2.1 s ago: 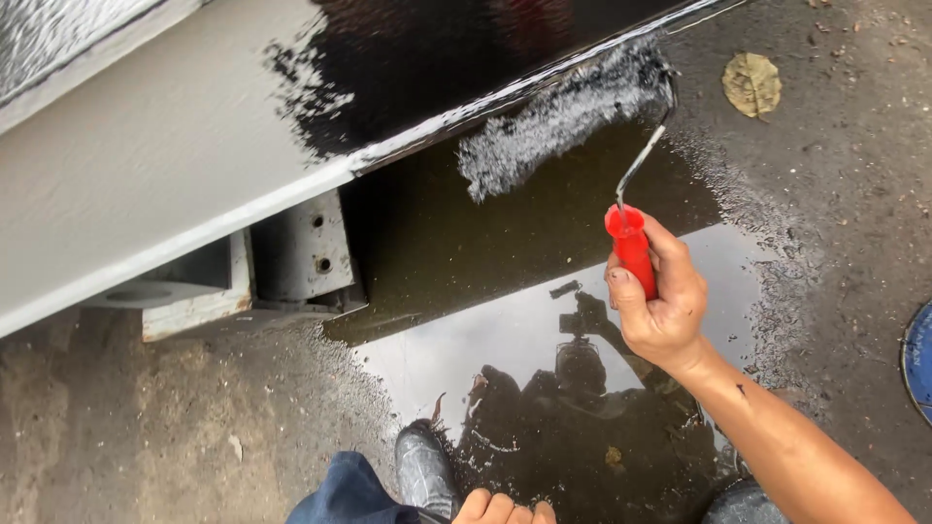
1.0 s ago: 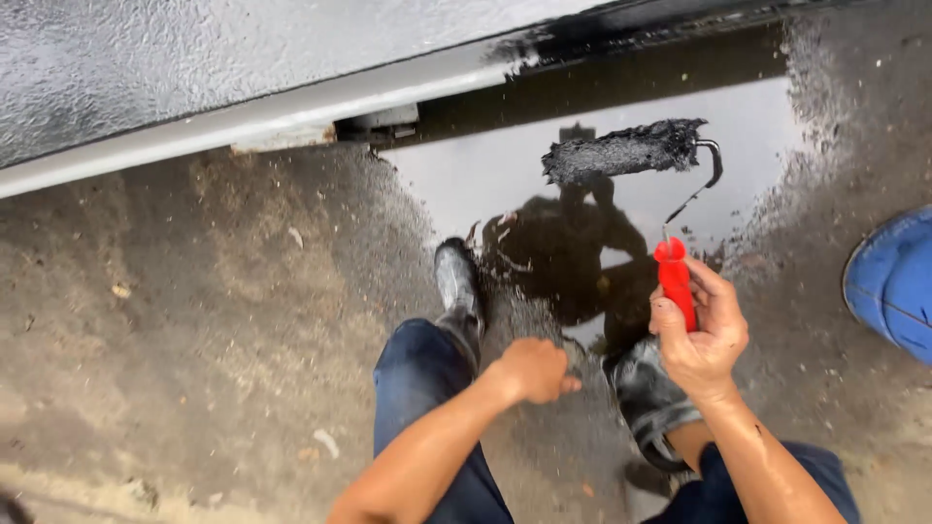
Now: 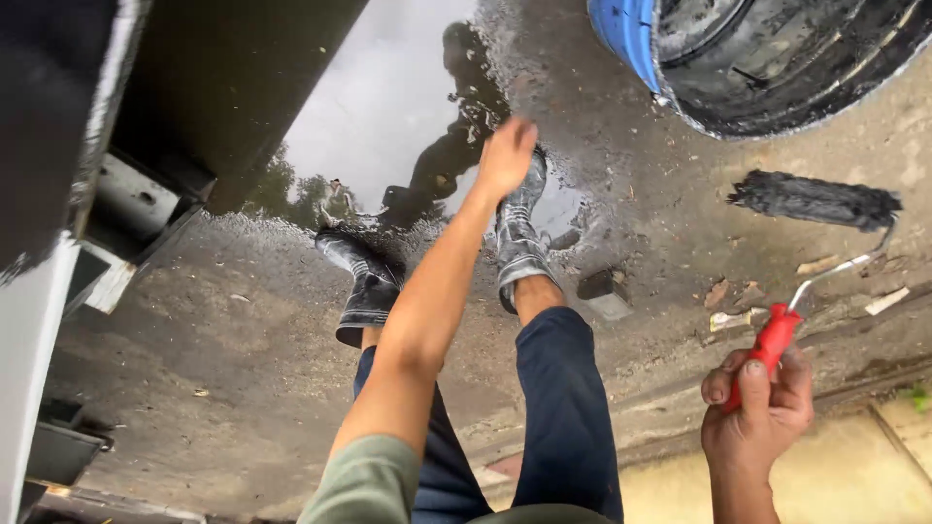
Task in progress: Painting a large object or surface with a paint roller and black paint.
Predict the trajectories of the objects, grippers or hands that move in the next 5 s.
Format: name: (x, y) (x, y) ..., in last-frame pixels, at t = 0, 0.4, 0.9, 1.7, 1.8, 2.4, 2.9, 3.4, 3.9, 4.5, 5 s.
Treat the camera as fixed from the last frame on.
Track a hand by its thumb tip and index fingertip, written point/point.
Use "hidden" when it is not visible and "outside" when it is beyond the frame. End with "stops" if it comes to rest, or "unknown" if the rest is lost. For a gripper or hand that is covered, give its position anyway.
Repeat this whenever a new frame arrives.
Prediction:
paint roller with red handle: (785, 313) (845, 354) (903, 353) outside (924, 337) (366, 410) (256, 459) (203, 450) (206, 425) (226, 389) (259, 392)
blue paint bucket: (757, 51) (757, 51) (757, 51) (626, 90) (550, 166) (263, 367) (223, 395) (242, 393) (224, 382) stops
left hand: (532, 130)/(529, 120) (639, 169)/(630, 126) (691, 156)/(678, 157) (516, 208)/(537, 223) (456, 280)/(479, 291) (238, 424)/(244, 434) (190, 443)/(195, 442) (246, 441)/(248, 441) (279, 428)/(282, 423) (283, 434)/(287, 426) (302, 488)/(302, 475)
right hand: (751, 360)/(768, 345) (811, 395)/(817, 391) (846, 399)/(843, 392) (913, 400)/(928, 383) (869, 397)/(886, 379) (380, 454)/(385, 423) (269, 491)/(271, 466) (213, 484)/(213, 456) (214, 428)/(204, 421) (238, 394)/(224, 388) (270, 407)/(268, 401)

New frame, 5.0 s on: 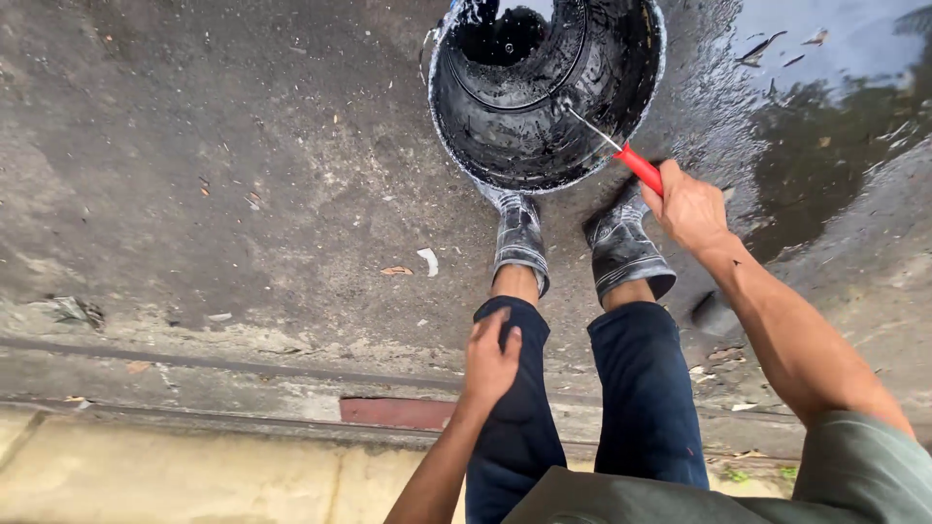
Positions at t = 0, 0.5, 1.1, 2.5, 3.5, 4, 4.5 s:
paint roller with red handle: (623, 153) (622, 156) (624, 159) (640, 150) outside outside hidden
left hand: (512, 327)/(503, 307) (531, 343)/(525, 324) (530, 328)/(523, 316) (536, 303)/(525, 291) (482, 247)/(455, 231) (478, 248)/(454, 234) (475, 263)/(451, 249)
right hand: (641, 189)/(664, 182) (642, 193)/(664, 192) (643, 196)/(663, 190) (642, 201)/(624, 197) outside outside outside

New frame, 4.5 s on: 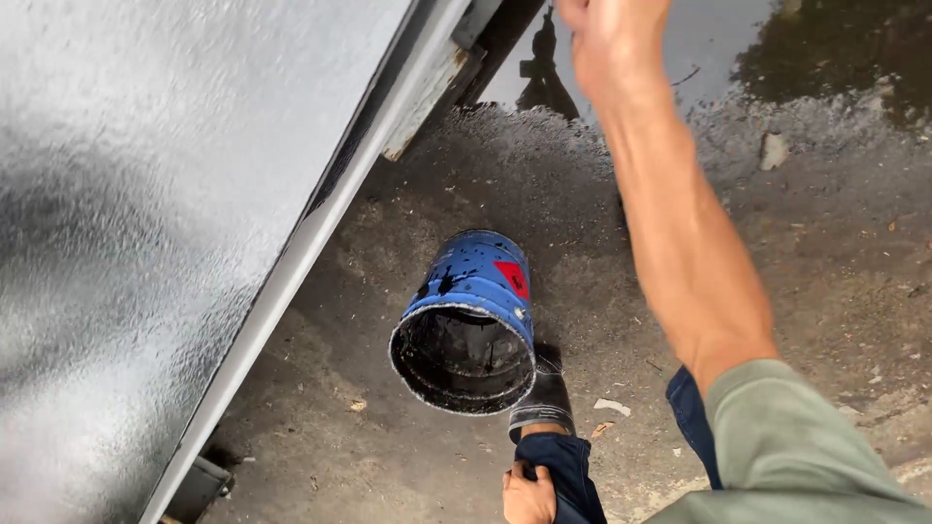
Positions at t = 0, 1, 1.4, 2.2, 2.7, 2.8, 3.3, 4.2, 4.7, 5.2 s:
paint roller with red handle: hidden hidden hidden (373, 292) (431, 225) (439, 215) (521, 121) (501, 123) hidden hidden

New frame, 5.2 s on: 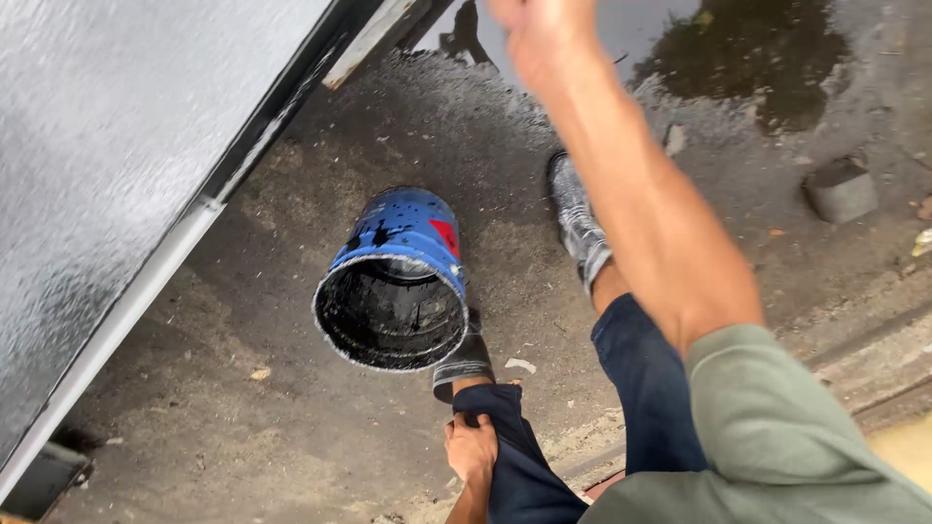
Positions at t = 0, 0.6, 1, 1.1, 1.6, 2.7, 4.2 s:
paint roller with red handle: hidden (289, 326) (448, 65) (547, 14) hidden outside outside
left hand: (481, 415)/(460, 414) (461, 421)/(445, 420) (468, 419)/(449, 418) (470, 416)/(449, 415) (471, 420)/(451, 418) (520, 400)/(496, 400) (556, 395)/(535, 397)

